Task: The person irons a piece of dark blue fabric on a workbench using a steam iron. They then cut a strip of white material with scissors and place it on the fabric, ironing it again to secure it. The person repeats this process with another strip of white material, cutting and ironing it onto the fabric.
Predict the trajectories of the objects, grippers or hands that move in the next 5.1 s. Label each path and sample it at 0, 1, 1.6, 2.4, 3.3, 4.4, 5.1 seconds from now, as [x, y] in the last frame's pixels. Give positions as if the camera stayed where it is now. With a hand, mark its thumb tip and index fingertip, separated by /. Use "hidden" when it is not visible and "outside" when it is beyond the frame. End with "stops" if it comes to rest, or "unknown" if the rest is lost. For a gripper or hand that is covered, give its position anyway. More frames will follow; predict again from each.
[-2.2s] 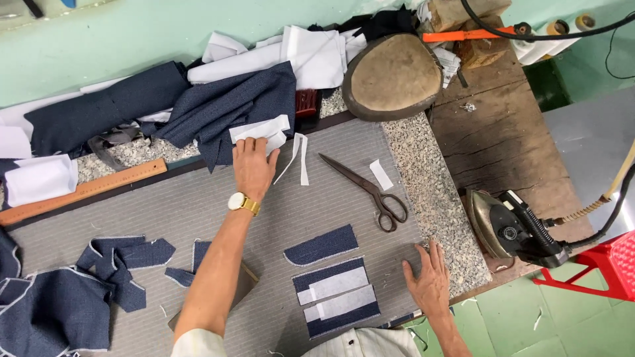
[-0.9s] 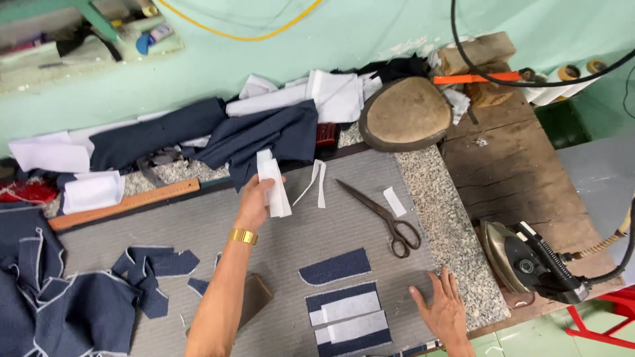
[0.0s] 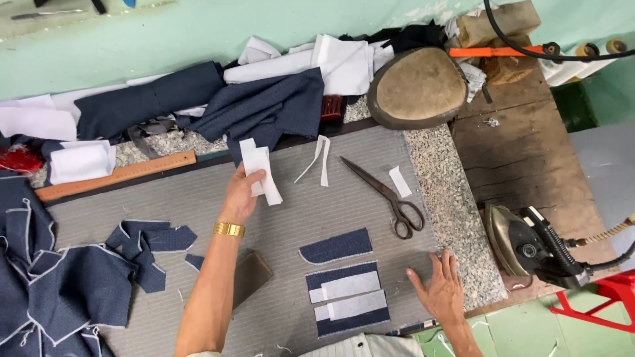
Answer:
bunch of white interfacing strips: [260, 172] [317, 263] [333, 270] [342, 279] [255, 172] stops
short white interfacing strip: [400, 181] [400, 181] [400, 181] [400, 181] [400, 181] [384, 197] [350, 243]
left hand: [264, 172]/[261, 161] [315, 270]/[318, 268] [330, 282]/[333, 276] [338, 280]/[331, 269] [266, 179]/[254, 176] [289, 260]/[289, 254] [356, 269]/[352, 250]
right hand: [410, 273]/[431, 253] [321, 273]/[314, 261] [348, 247]/[323, 244] [337, 260]/[322, 254] [412, 237]/[414, 226] [393, 205]/[394, 204] [358, 243]/[356, 237]

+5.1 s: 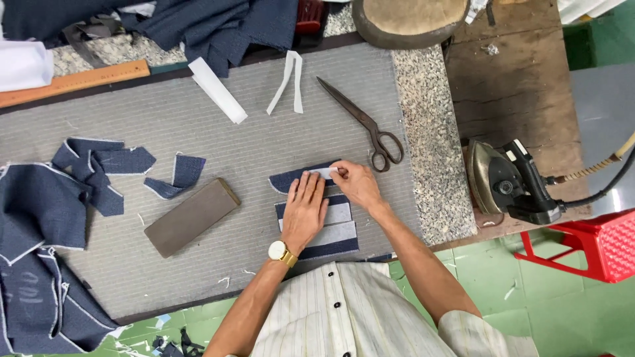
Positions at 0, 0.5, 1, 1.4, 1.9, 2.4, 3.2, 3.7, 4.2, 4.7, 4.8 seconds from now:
steam iron: [510, 183] [510, 183] [510, 183] [510, 183] [510, 183] [510, 183] [510, 183] [513, 180] [514, 195] [418, 202] [400, 199]
left hand: [327, 198]/[324, 179] [303, 188]/[293, 169] [290, 200]/[282, 182] [330, 202]/[323, 181] [336, 205]/[326, 180] [341, 208]/[330, 182] [345, 202]/[332, 177] stops
right hand: [331, 174]/[330, 169] [328, 166]/[325, 162] [328, 179]/[321, 176] [339, 177]/[331, 175] [345, 186]/[336, 176] [347, 188]/[337, 176] [425, 143]/[437, 118] [505, 163]/[523, 142] [504, 176]/[514, 166] [393, 198]/[404, 172] [374, 201]/[384, 174]

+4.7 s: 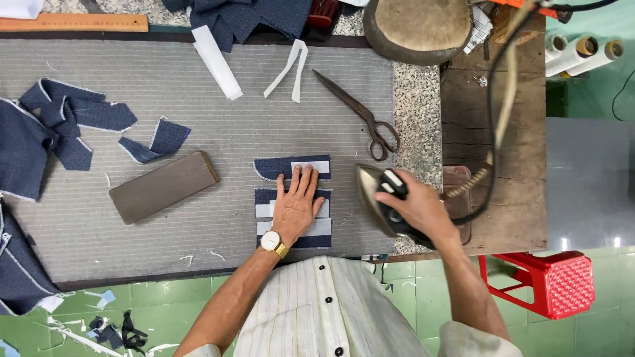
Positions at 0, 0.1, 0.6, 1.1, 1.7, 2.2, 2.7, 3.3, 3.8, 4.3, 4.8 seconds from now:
long white interfacing strip: [292, 66] [292, 66] [292, 66] [292, 66] [292, 66] [292, 66] [310, 110] [350, 166] [323, 203] [316, 208] [308, 182]
steam iron: [395, 205] [379, 200] [356, 185] [325, 169] [324, 169] [383, 206] [475, 232] [479, 201] [484, 208] stops
left hand: [324, 198]/[317, 171] [325, 199]/[317, 172] [319, 201]/[312, 172] [242, 181]/[229, 163] [233, 167]/[223, 154] [302, 91]/[283, 75] [283, 127]/[284, 132] [328, 177]/[322, 183] [314, 219]/[311, 222] [301, 219]/[300, 222] [276, 186]/[275, 184]
right hand: [372, 198]/[386, 175] [354, 197]/[367, 174] [325, 178]/[335, 166] [284, 172]/[292, 165] [282, 170]/[294, 168] [364, 187]/[374, 193] [475, 198]/[480, 217] [490, 171]/[493, 167] [335, 181]/[323, 176] [332, 187]/[330, 187] [322, 187]/[328, 178]

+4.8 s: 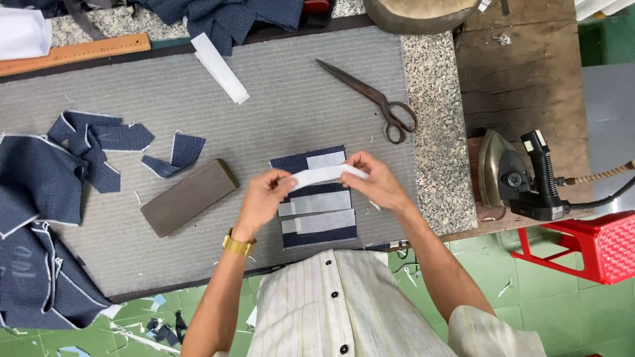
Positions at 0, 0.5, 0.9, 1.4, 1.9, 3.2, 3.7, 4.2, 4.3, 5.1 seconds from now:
long white interfacing strip: [325, 176] [314, 160] [312, 160] [314, 158] [334, 156] [329, 157] stops
large tailor's scissors: [373, 95] [373, 95] [373, 95] [373, 95] [373, 95] [379, 220] [359, 231] [356, 222] [352, 219] [325, 213]
left hand: [294, 183]/[293, 182] [288, 166]/[281, 155] [322, 192]/[310, 169] [323, 191]/[307, 163] [319, 190]/[306, 163] [317, 193]/[304, 165] stops
right hand: [341, 179]/[346, 168] [334, 160]/[337, 155] [335, 159]/[337, 155] [341, 157]/[343, 155] [385, 139]/[387, 132] [398, 242]/[381, 244] [370, 251]/[359, 243] [361, 245]/[356, 234] [355, 242]/[349, 233] [315, 242]/[332, 226]

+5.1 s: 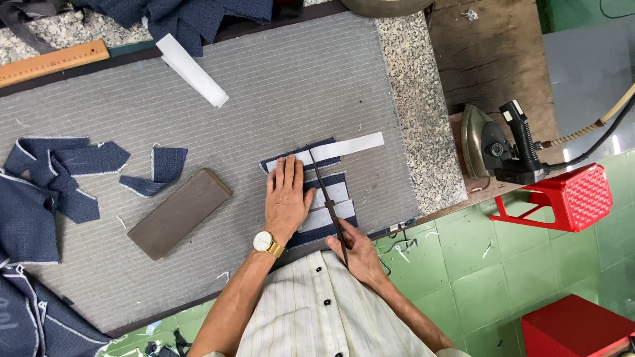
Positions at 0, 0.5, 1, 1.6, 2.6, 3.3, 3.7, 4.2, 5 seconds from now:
long white interfacing strip: [327, 151] [327, 151] [327, 151] [343, 107] [340, 121] [329, 77] [349, 52] [362, 85] [362, 85]
steam iron: [501, 147] [501, 147] [501, 147] [501, 147] [503, 145] [505, 145] [506, 144] [511, 145] [407, 169]
large tailor's scissors: [329, 208] [348, 144] [337, 72] [343, 72] stops
left hand: [315, 190]/[301, 163] [318, 190]/[302, 163] [320, 191]/[298, 165] [299, 192]/[283, 168] [286, 176]/[268, 158] [308, 64]/[310, 73] [352, 49]/[354, 57] [257, 168]/[252, 159] [198, 236]/[180, 232]
right hand: [325, 238]/[337, 220] [342, 180]/[353, 159] [358, 111]/[355, 88] [364, 111]/[366, 110] [500, 130]/[530, 106] [498, 119]/[504, 118] [497, 121]/[504, 122] [501, 119]/[508, 124] [378, 166]/[385, 144]

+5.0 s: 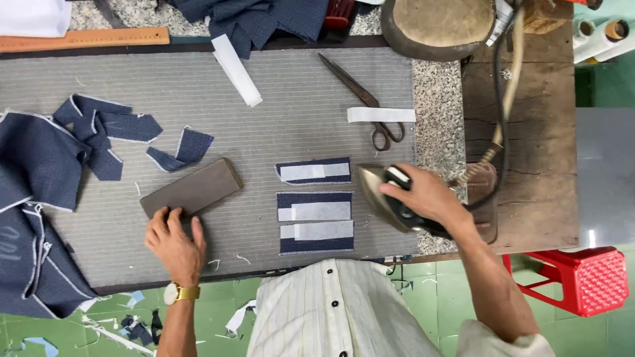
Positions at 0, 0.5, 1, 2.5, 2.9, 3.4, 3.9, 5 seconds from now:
steam iron: [402, 199] [342, 180] [304, 170] [295, 174] [308, 173] [350, 176] [426, 209] [516, 194]
dark wooden pressing block: [190, 191] [190, 191] [190, 191] [190, 191] [196, 190] [212, 190] [318, 171] [282, 114]
left hand: [194, 217]/[179, 210] [193, 216]/[178, 209] [193, 217]/[177, 210] [191, 217]/[174, 208] [200, 211]/[172, 183] [214, 216]/[197, 175] [314, 191]/[320, 154] [262, 203]/[258, 194]
right hand: [375, 191]/[388, 172] [303, 187]/[312, 169] [268, 183]/[272, 170] [252, 184]/[263, 175] [272, 187]/[282, 183] [311, 185]/[318, 185] [399, 202]/[408, 206] [501, 164]/[519, 183]

